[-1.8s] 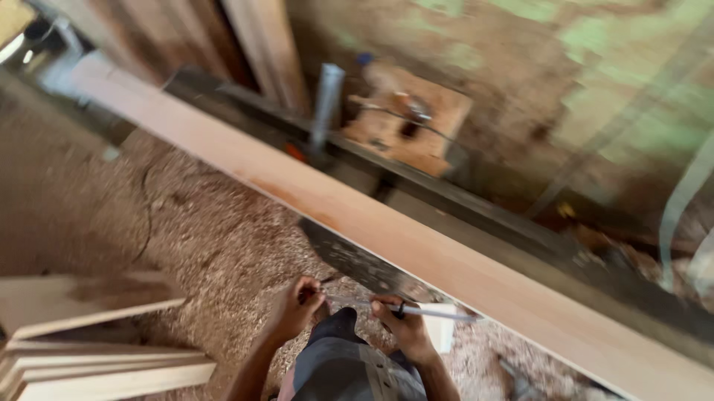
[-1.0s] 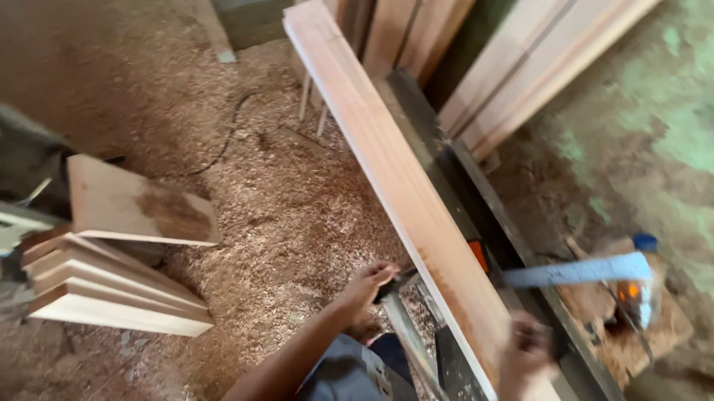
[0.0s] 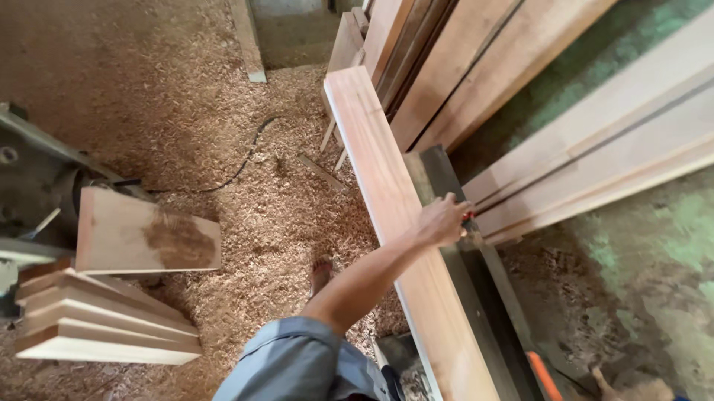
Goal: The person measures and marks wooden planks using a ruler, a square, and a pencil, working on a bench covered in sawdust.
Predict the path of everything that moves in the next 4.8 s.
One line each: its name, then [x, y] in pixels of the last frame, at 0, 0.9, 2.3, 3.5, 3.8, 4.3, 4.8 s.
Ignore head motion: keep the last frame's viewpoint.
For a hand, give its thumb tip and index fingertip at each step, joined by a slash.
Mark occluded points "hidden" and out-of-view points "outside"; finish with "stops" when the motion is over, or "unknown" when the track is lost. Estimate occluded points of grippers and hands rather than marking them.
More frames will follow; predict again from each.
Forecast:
steel try square with orange handle: [543, 376] [441, 221] [330, 55] [320, 29] [334, 73] [314, 55] [334, 30]
dark pencil: [593, 384] [535, 277] [417, 168] [431, 152] [394, 101] [420, 117] [449, 135]
left hand: [462, 233]/[471, 208] [451, 344]/[453, 333] [388, 153]/[400, 131] [393, 142]/[402, 118] [392, 170]/[398, 164] [398, 160]/[410, 138] [398, 148]/[405, 134]
right hand: [576, 351]/[567, 353] [523, 249]/[509, 250] [402, 172]/[407, 165] [423, 154]/[421, 159] [385, 100]/[385, 106] [356, 111]/[357, 114] [323, 111]/[328, 113]

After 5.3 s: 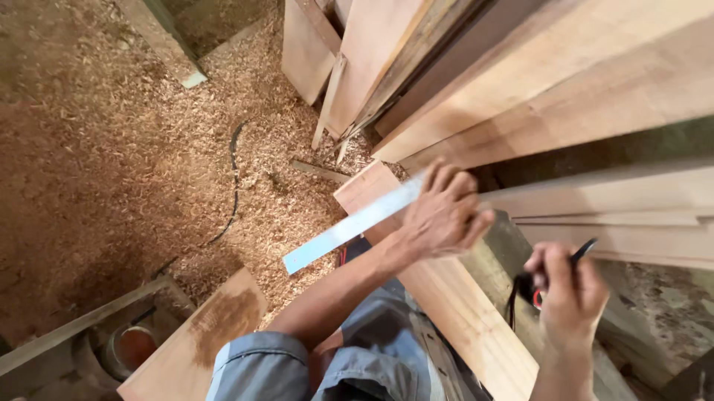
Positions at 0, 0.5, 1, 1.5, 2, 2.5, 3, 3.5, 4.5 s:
steel try square with orange handle: [377, 209] outside [534, 300] [371, 231] [352, 232] [354, 237] [355, 236] [357, 235] [365, 240]
dark pencil: [580, 252] [509, 307] [446, 357] [391, 300] [384, 324] [388, 339] [388, 340] [390, 339] [432, 345]
left hand: [493, 215]/[477, 204] outside [566, 236]/[584, 282] [387, 218]/[383, 197] [344, 194]/[344, 173] [349, 199]/[352, 174] [352, 200]/[348, 177] [353, 199]/[350, 178] [354, 205]/[353, 182]
right hand: [559, 249]/[542, 257] [492, 369]/[490, 356] [429, 374]/[437, 349] [388, 284]/[411, 263] [374, 308]/[401, 303] [387, 323]/[407, 319] [385, 319]/[404, 318] [386, 319]/[406, 316] [422, 324]/[417, 316]

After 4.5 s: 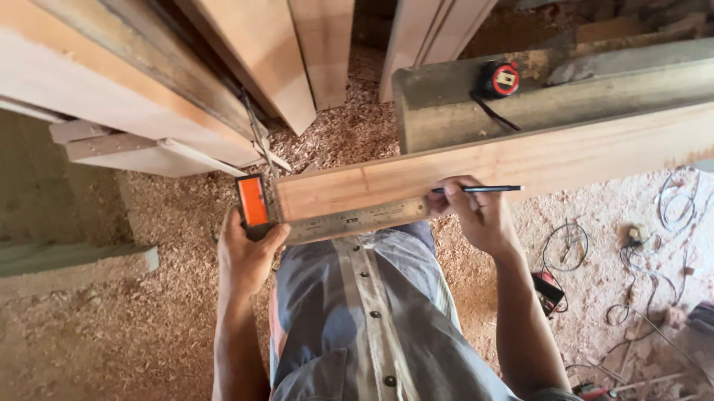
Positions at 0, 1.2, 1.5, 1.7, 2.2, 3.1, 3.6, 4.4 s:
steel try square with orange handle: [326, 226] [327, 225] [327, 216] [326, 216] [321, 213] [318, 210] [319, 209] [311, 214]
dark pencil: [480, 188] [465, 179] [483, 188] [477, 204] [476, 201] [471, 178] [458, 163] [453, 161]
left hand: [285, 226]/[265, 216] [286, 227]/[264, 222] [287, 219]/[262, 206] [286, 211]/[264, 200] [284, 211]/[265, 202] [273, 211]/[252, 205] [274, 212]/[251, 202] [266, 221]/[244, 212]
right hand: [450, 190]/[442, 188] [434, 181]/[433, 178] [444, 181]/[440, 174] [441, 188]/[437, 180] [446, 184]/[436, 178] [436, 172]/[432, 170] [426, 169]/[422, 168] [416, 168]/[417, 163]

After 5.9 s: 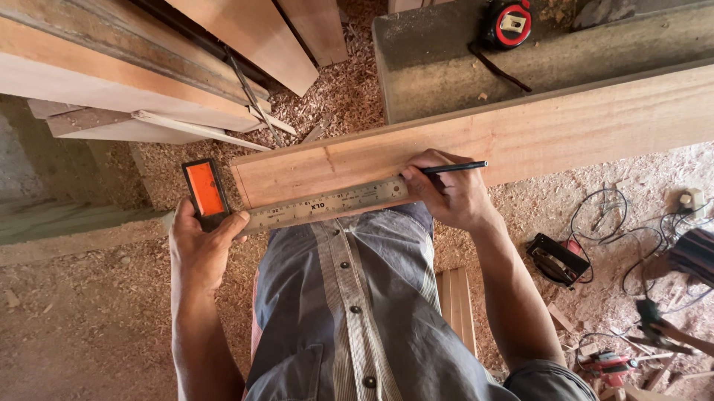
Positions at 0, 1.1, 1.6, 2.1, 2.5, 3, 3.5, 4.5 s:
steel try square with orange handle: [287, 213] [304, 224] [248, 242] [218, 213] [160, 210] [147, 210] [152, 203] [154, 204]
dark pencil: [448, 168] [439, 224] [350, 269] [318, 282] [275, 227] [278, 228] [277, 222] [296, 182]
left hand: [244, 213]/[224, 201] [246, 222]/[234, 199] [184, 217]/[198, 195] [150, 163]/[170, 140] [125, 190]/[122, 174] [106, 187]/[100, 177] [113, 184]/[79, 171] [112, 185]/[97, 178]
right hand: [408, 171]/[410, 168] [419, 207]/[415, 206] [333, 252]/[334, 233] [307, 261]/[298, 238] [265, 216]/[249, 199] [262, 218]/[252, 206] [264, 210]/[254, 198] [269, 183]/[265, 176]

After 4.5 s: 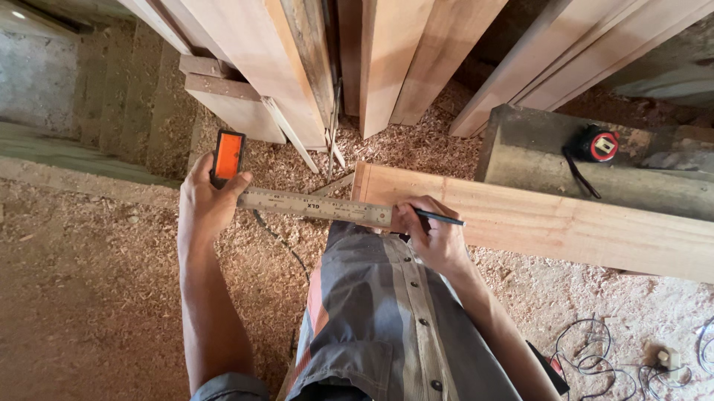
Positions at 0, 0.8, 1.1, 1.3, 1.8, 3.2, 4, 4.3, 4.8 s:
steel try square with orange handle: [288, 203] [314, 226] [391, 175] [341, 226] [337, 217] [330, 258] [326, 223] [356, 185] [398, 232]
dark pencil: [435, 216] [391, 175] [409, 150] [404, 146] [398, 144] [331, 222] [413, 154] [417, 240] [413, 277]
left hand: [247, 175]/[228, 164] [356, 170]/[367, 167] [382, 169]/[372, 153] [396, 184]/[376, 159] [402, 188]/[374, 154] [395, 180]/[373, 145] [365, 146]/[366, 143] [246, 152]/[265, 162] [396, 212]/[381, 175]
right hand: [407, 211]/[404, 204] [374, 186]/[375, 162] [393, 165]/[390, 156] [396, 164]/[385, 154] [387, 173]/[381, 150] [336, 177]/[341, 161] [393, 171]/[384, 156] [392, 254]/[410, 251] [392, 302]/[407, 302]

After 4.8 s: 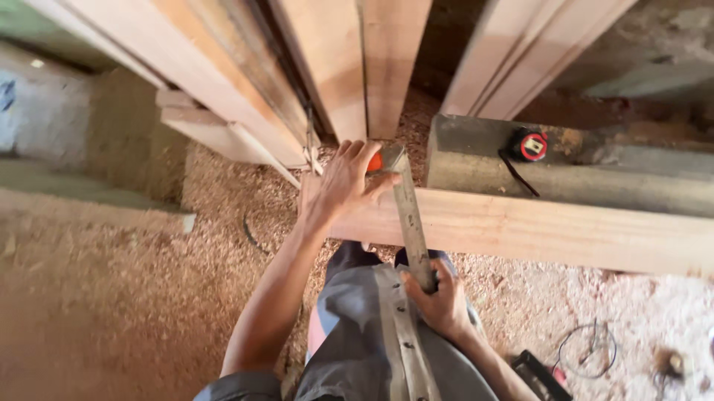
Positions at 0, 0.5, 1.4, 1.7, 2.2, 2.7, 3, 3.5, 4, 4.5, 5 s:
dark pencil: [424, 246] [424, 281] [440, 260] [442, 265] [450, 272] [450, 260] [448, 257] [455, 269] [448, 258] [441, 250] [439, 247]
left hand: [401, 181]/[384, 146] [404, 182]/[397, 148] stops
right hand: [405, 275]/[421, 275] [413, 271]/[415, 272] [429, 243]/[431, 235] [430, 243]/[431, 238] [437, 250]/[432, 246] [439, 237]/[438, 230] [435, 235]/[436, 230] [439, 246]/[436, 243] [438, 238]/[440, 230] [429, 232]/[434, 223] [428, 230]/[432, 220]

